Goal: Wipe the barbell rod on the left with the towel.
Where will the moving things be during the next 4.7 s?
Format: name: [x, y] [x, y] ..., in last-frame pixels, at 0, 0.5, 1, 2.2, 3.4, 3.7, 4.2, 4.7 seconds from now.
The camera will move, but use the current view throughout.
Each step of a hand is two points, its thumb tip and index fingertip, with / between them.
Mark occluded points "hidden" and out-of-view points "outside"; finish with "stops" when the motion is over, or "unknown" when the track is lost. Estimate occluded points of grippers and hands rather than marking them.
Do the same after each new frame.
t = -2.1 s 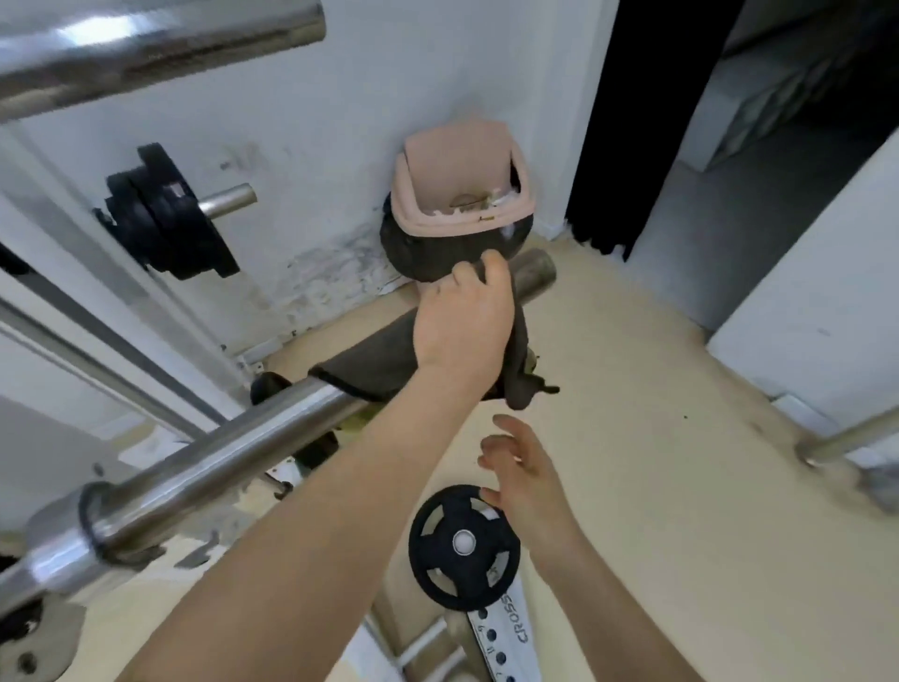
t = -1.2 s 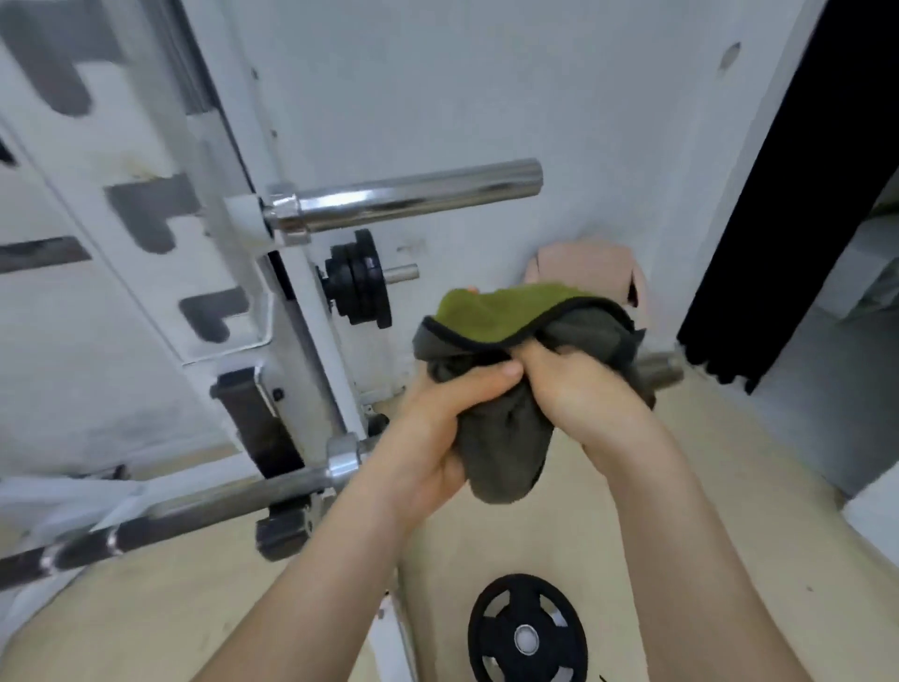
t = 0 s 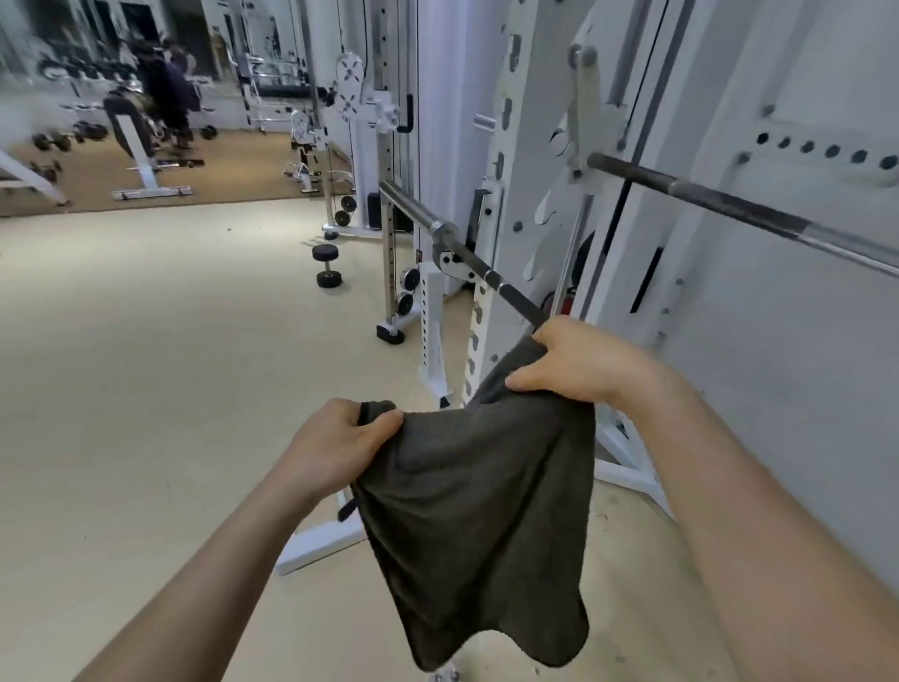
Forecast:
dark gray and green towel: [485, 506] [418, 269] [403, 184] [409, 235] [391, 204] [382, 192] [394, 215] [387, 220]
left hand: [397, 404]/[369, 444] [384, 261]/[378, 217] [381, 144]/[392, 113] [421, 227]/[429, 216] [416, 200]/[413, 209] [388, 172]/[396, 170] [395, 180]/[390, 189] [401, 182]/[408, 187]
right hand: [499, 371]/[517, 377] [466, 226]/[463, 171] [443, 147]/[454, 98] [419, 237]/[442, 237] [428, 179]/[434, 167] [400, 171]/[419, 172] [395, 198]/[422, 210] [392, 213]/[418, 196]

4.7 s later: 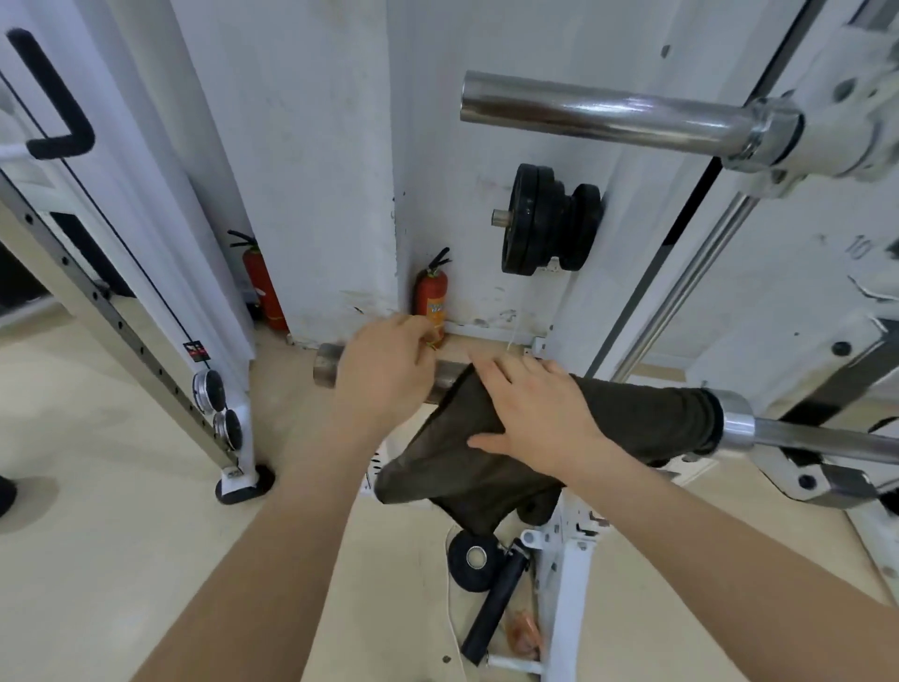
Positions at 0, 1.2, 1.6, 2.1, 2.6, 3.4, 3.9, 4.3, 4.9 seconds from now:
dark gray and green towel: [485, 457] [671, 451] [729, 482] [691, 483] [670, 483] [661, 469] [652, 447] [579, 435] [362, 382]
left hand: [424, 346]/[436, 342] [627, 447]/[649, 390] [613, 441]/[632, 409] [611, 439]/[618, 413] [611, 442]/[612, 418] [529, 419]/[554, 368] [658, 443]/[670, 348] [571, 413]/[551, 370] [346, 281]/[359, 335]
right hand: [474, 432]/[484, 350] [686, 480]/[696, 381] [693, 454]/[672, 426] [670, 447]/[663, 409] [671, 444]/[668, 409] [627, 430]/[633, 400] [666, 413]/[641, 370] [599, 381]/[605, 343] [432, 394]/[444, 342]

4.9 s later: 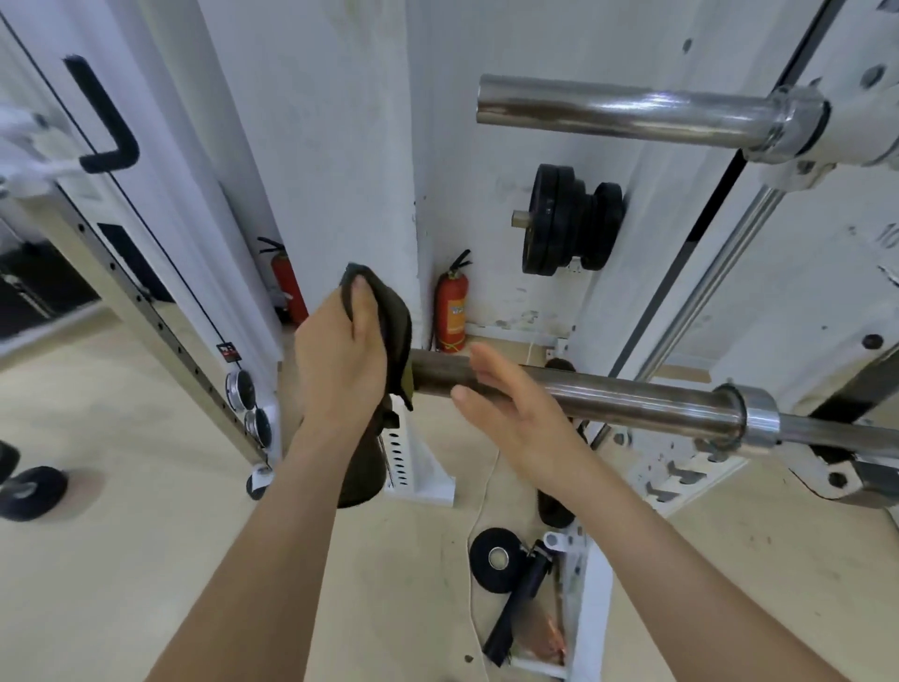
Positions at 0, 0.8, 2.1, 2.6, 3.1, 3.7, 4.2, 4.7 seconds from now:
dark gray and green towel: [382, 373] outside outside outside outside outside outside outside
left hand: [367, 277]/[379, 328] outside outside outside outside outside outside outside
right hand: [448, 384]/[460, 336] outside outside outside outside outside outside outside

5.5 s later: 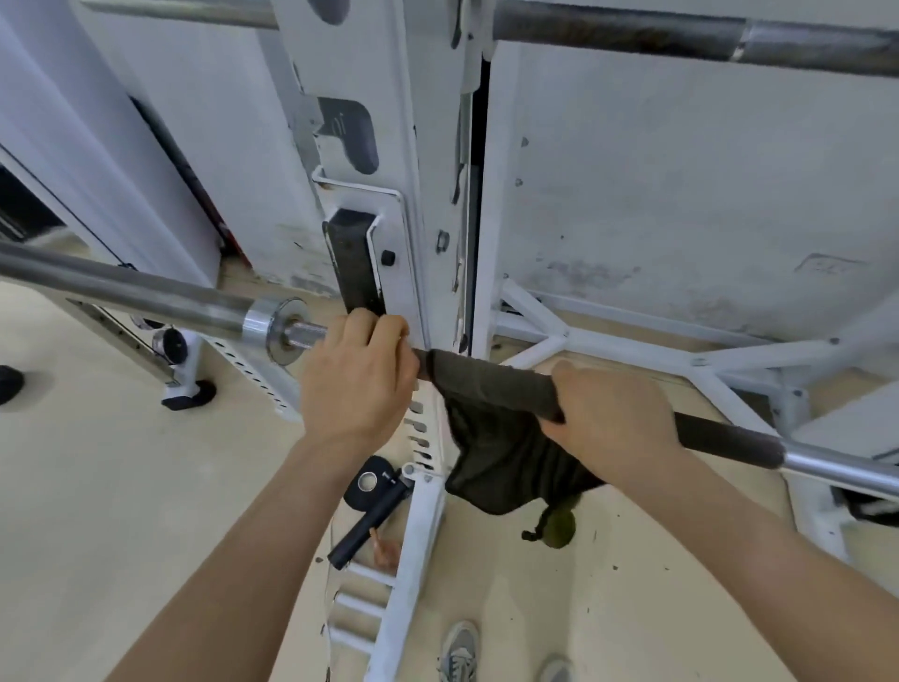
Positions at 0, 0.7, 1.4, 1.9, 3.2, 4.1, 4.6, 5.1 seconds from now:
dark gray and green towel: [506, 436] [550, 471] [611, 473] [594, 427] [652, 392] [563, 504] [595, 378] [433, 367]
left hand: [396, 338]/[392, 340] [432, 347]/[413, 342] [493, 414]/[515, 384] [701, 468]/[704, 435] [615, 387]/[601, 344] [681, 444]/[670, 382] [657, 434]/[646, 395] [512, 365]/[487, 373]
right hand: [537, 401]/[555, 386] [503, 396]/[521, 389] [554, 423]/[574, 419] [751, 488]/[799, 466] [751, 292]/[735, 225] [688, 476]/[704, 439] [668, 461]/[668, 383] [594, 415]/[596, 390]

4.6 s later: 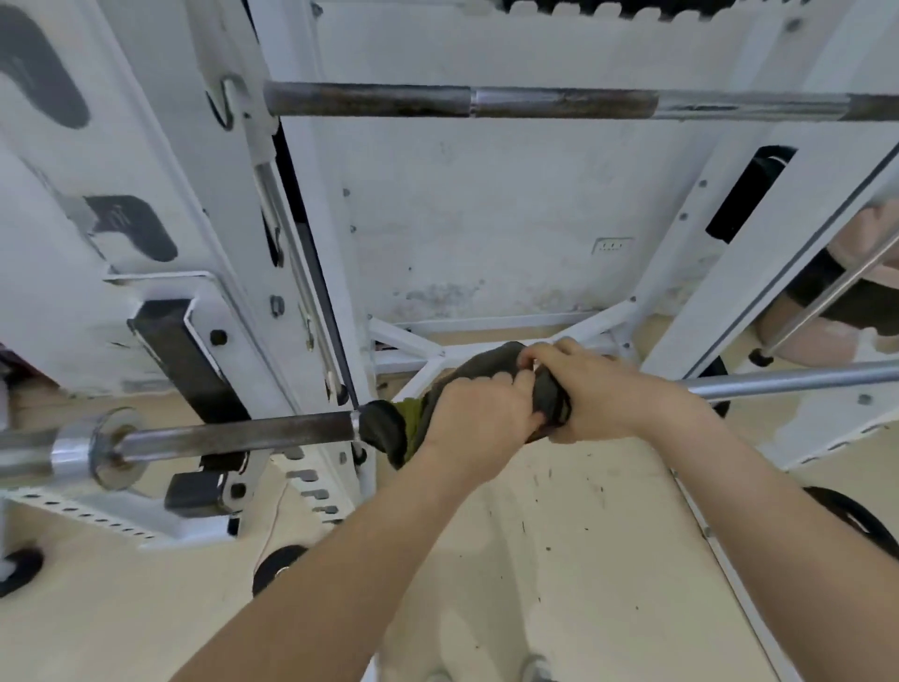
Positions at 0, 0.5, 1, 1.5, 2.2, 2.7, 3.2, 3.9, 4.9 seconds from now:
dark gray and green towel: [457, 387] [304, 428] [620, 408] [813, 386] outside outside outside outside outside
left hand: [518, 416]/[501, 386] [382, 400]/[361, 414] [751, 383]/[713, 387] outside outside [844, 372]/[831, 369] [845, 386]/[837, 388] [836, 377]/[835, 379] outside
right hand: [530, 435]/[512, 371] [466, 419]/[461, 397] [764, 418]/[764, 367] outside outside/[868, 362] outside outside [870, 386]/[867, 367] outside

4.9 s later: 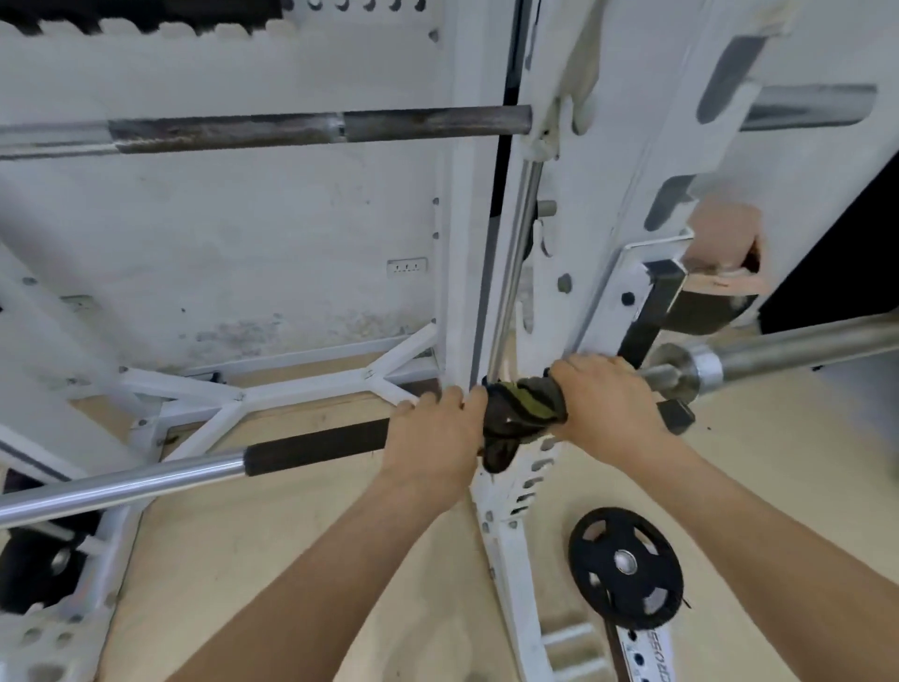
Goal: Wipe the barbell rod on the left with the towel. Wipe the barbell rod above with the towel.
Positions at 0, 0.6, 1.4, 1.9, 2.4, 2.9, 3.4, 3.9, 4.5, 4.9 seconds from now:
dark gray and green towel: [520, 412] [548, 418] [531, 395] [426, 462] [350, 436] [254, 484] [558, 407] [555, 414] [312, 467] [231, 427]
left hand: [457, 448]/[460, 401] [491, 432]/[475, 433] [470, 414]/[460, 410] [282, 475]/[314, 400] [373, 466]/[366, 418] [234, 487]/[243, 438] [546, 421]/[541, 380] [533, 427]/[542, 389] [264, 460]/[292, 421] [127, 408]/[173, 374]
right hand: [551, 422]/[561, 396] [616, 415]/[578, 372] [502, 457]/[492, 404] [319, 462]/[321, 419] [426, 456]/[420, 413] [281, 475]/[279, 424] [581, 421]/[580, 374] [563, 443]/[573, 389] [326, 427]/[303, 409] [221, 329]/[219, 371]

